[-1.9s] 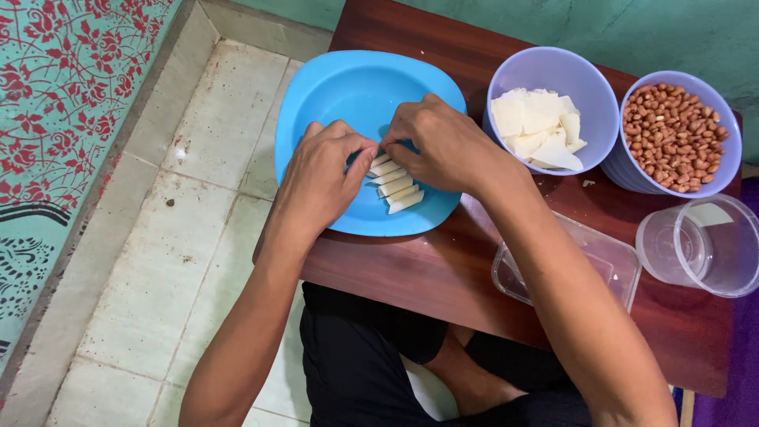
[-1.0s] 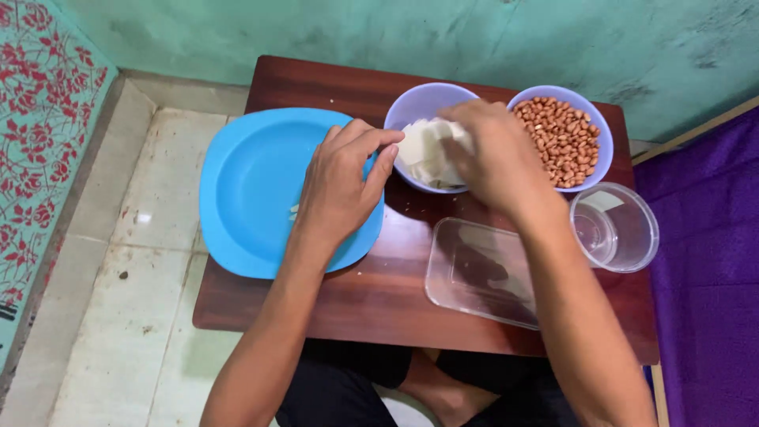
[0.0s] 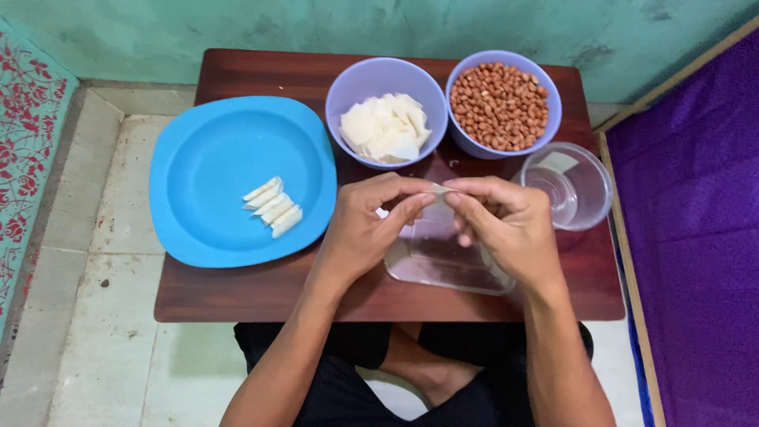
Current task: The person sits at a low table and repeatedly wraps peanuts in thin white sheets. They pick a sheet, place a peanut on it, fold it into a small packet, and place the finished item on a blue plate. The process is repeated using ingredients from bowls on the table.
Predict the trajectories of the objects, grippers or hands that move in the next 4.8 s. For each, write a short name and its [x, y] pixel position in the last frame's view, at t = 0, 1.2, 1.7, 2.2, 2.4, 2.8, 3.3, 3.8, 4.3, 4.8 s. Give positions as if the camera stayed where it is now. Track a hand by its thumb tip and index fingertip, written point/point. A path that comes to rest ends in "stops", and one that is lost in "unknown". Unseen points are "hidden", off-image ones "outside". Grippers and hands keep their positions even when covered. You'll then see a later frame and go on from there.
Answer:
thin white square wrapper sheet: [438, 193] [451, 240] [458, 235] [458, 237] [461, 232] [457, 229] [451, 229] [441, 237] stops
left hand: [432, 196]/[440, 192] [464, 227]/[450, 243] [464, 229]/[451, 239] [467, 238]/[447, 252] [462, 229]/[450, 243] [447, 222]/[444, 236] [429, 232]/[439, 223] [433, 234]/[426, 220] [426, 224]/[428, 218] [466, 122]/[467, 102]
right hand: [453, 199]/[449, 186] [472, 236]/[470, 211] [480, 237]/[476, 210] [480, 237]/[480, 212] [483, 236]/[478, 216] [484, 235]/[483, 214] [471, 240]/[467, 230] [460, 249]/[455, 242] [473, 247]/[466, 234] [466, 119]/[463, 88]

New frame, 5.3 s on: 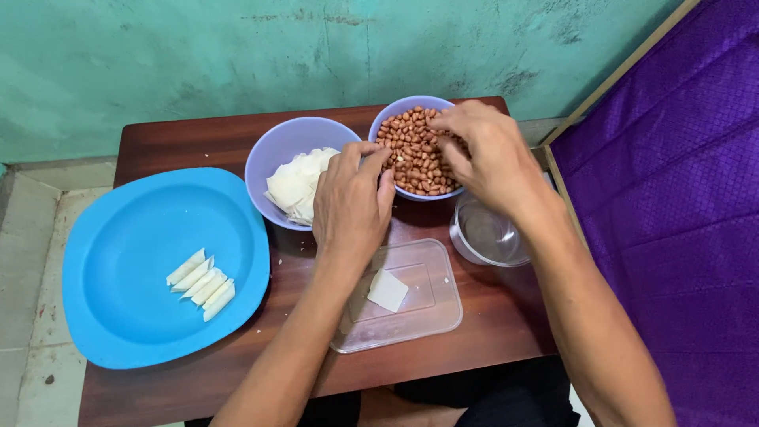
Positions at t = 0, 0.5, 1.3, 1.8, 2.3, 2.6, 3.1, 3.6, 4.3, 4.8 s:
thin white square wrapper sheet: [388, 291] [388, 291] [388, 291] [389, 291] [385, 286] [388, 291] [380, 284] stops
reddish-brown peanut: hidden [511, 166] [535, 163] [401, 311] hidden hidden hidden hidden hidden hidden
left hand: [388, 175]/[388, 155] [401, 176]/[401, 157] [494, 193]/[503, 180] [380, 306]/[385, 294] [373, 308]/[375, 308] [375, 307]/[378, 306] [372, 313]/[379, 306] [375, 309]/[374, 306] stops
right hand: [443, 143]/[432, 130] [529, 141]/[517, 130] [538, 168]/[528, 161] [406, 310]/[397, 305] [394, 303]/[386, 303] [398, 298]/[389, 296] [402, 296]/[396, 294] [395, 298]/[391, 296] [392, 301]/[388, 301] [386, 305]/[379, 301]

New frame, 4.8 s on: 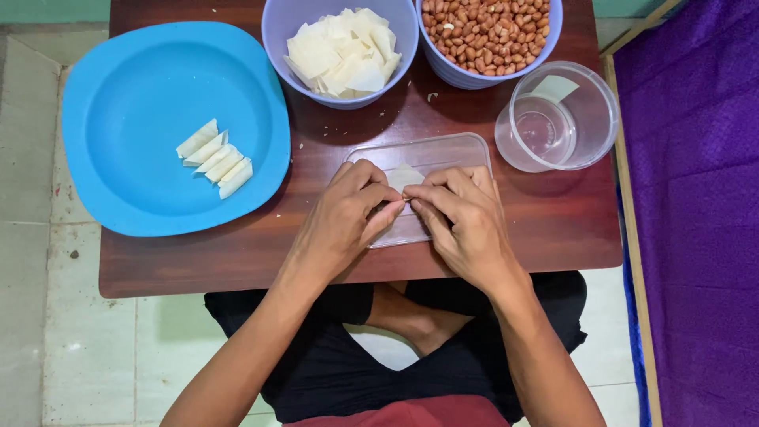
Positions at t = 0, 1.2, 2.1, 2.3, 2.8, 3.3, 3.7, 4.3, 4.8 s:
thin white square wrapper sheet: [404, 181] [401, 178] [400, 178] [397, 176] [400, 183] [394, 183] [411, 209] [418, 238] [418, 244]
left hand: [403, 205]/[396, 204] [402, 198]/[399, 195] [398, 197]/[395, 194] [401, 193]/[396, 189] [399, 193]/[395, 192] [401, 190]/[402, 171] [415, 214]/[421, 202] [415, 239]/[419, 229] [416, 242]/[413, 234]
right hand: [415, 199]/[407, 195] [411, 197]/[405, 199] [407, 194]/[403, 192] [405, 190]/[403, 189] [405, 195]/[405, 193] [409, 190]/[409, 187] [419, 209]/[423, 197] [420, 240]/[425, 227] [422, 246]/[415, 237]

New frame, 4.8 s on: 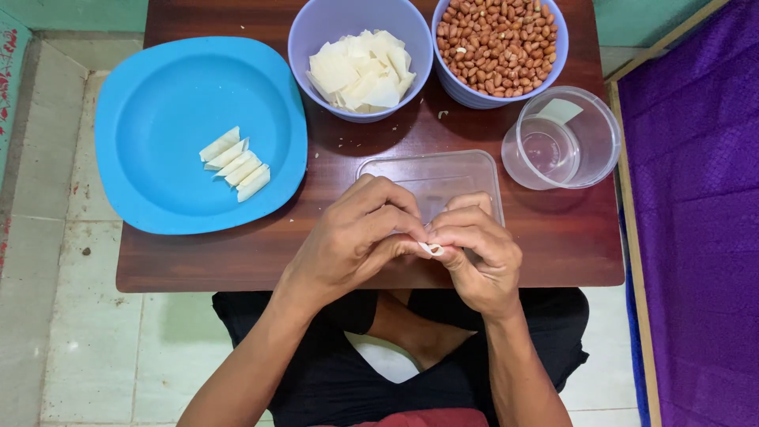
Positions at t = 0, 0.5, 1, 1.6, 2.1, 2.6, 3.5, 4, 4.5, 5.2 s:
thin white square wrapper sheet: [431, 248] [440, 246] [432, 230] [434, 213] [464, 194] [497, 179] [515, 195] [517, 198] [515, 197] [502, 204]
left hand: [428, 246]/[426, 238] [438, 246]/[434, 241] [449, 252]/[437, 226] [436, 221]/[443, 214] [462, 194]/[445, 146] [496, 180]/[474, 143] [520, 193]/[500, 154] [519, 196]/[500, 157] [515, 195]/[495, 159] [502, 205]/[480, 171]
right hand: [434, 251]/[426, 242] [440, 240]/[421, 230] [437, 234]/[424, 226] [447, 215]/[432, 214] [628, 186]/[580, 178] [596, 154]/[558, 177] [566, 237]/[538, 205] [567, 246]/[536, 210] [568, 249]/[537, 210] [548, 249]/[524, 209]

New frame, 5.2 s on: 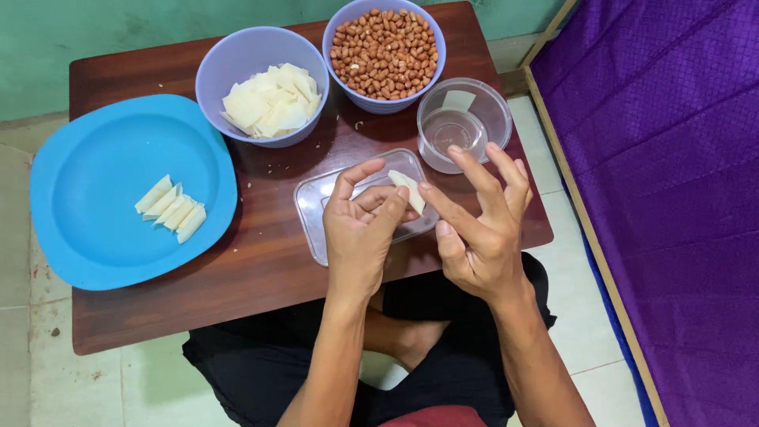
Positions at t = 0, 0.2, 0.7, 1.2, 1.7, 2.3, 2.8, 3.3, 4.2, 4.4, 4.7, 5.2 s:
thin white square wrapper sheet: [408, 191] [409, 191] [404, 200] [398, 198] [394, 211] [371, 236] [358, 238] [359, 253] [366, 237] [371, 234] [363, 237] [362, 234]
left hand: [405, 191]/[385, 166] [407, 191]/[387, 166] [402, 207]/[376, 172] [406, 209]/[377, 174] [408, 219]/[388, 190] [388, 241]/[380, 228] [378, 242]/[370, 223] [358, 264]/[362, 251] [364, 247]/[365, 235] [364, 246]/[365, 237] [357, 247]/[359, 237] [349, 243]/[347, 247]
right hand: [445, 219]/[419, 189] [442, 216]/[418, 186] [417, 206]/[415, 196] [416, 204]/[415, 201] [409, 225]/[403, 213] [384, 240]/[385, 234] [371, 241]/[372, 239] [370, 253]/[375, 238] [376, 245]/[379, 218] [371, 238]/[376, 222] [376, 238]/[379, 223] [379, 234]/[380, 228]

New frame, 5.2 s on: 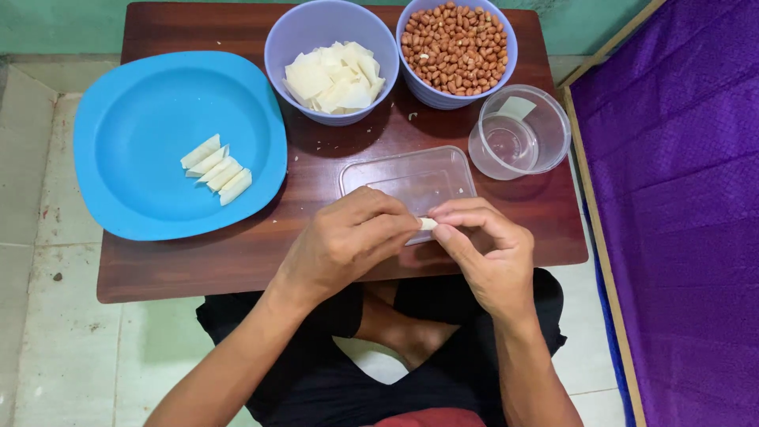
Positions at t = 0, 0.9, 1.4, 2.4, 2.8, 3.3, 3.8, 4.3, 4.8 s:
thin white square wrapper sheet: [425, 223] [424, 218] [414, 218] [398, 225] [400, 214] [439, 191] [439, 187] [448, 201] [451, 204]
left hand: [416, 230]/[413, 234] [417, 232]/[418, 225] [405, 226]/[418, 221] [400, 229]/[405, 218] [414, 218]/[416, 203] [443, 188]/[444, 187] [445, 190]/[436, 160] [452, 205]/[441, 159] [450, 205]/[438, 158]
right hand: [437, 226]/[439, 221] [424, 223]/[430, 197] [417, 227]/[422, 215] [407, 229]/[407, 220] [416, 225]/[420, 213] [524, 129]/[513, 154] [514, 188]/[495, 175] [492, 216]/[468, 205] [487, 215]/[467, 196]

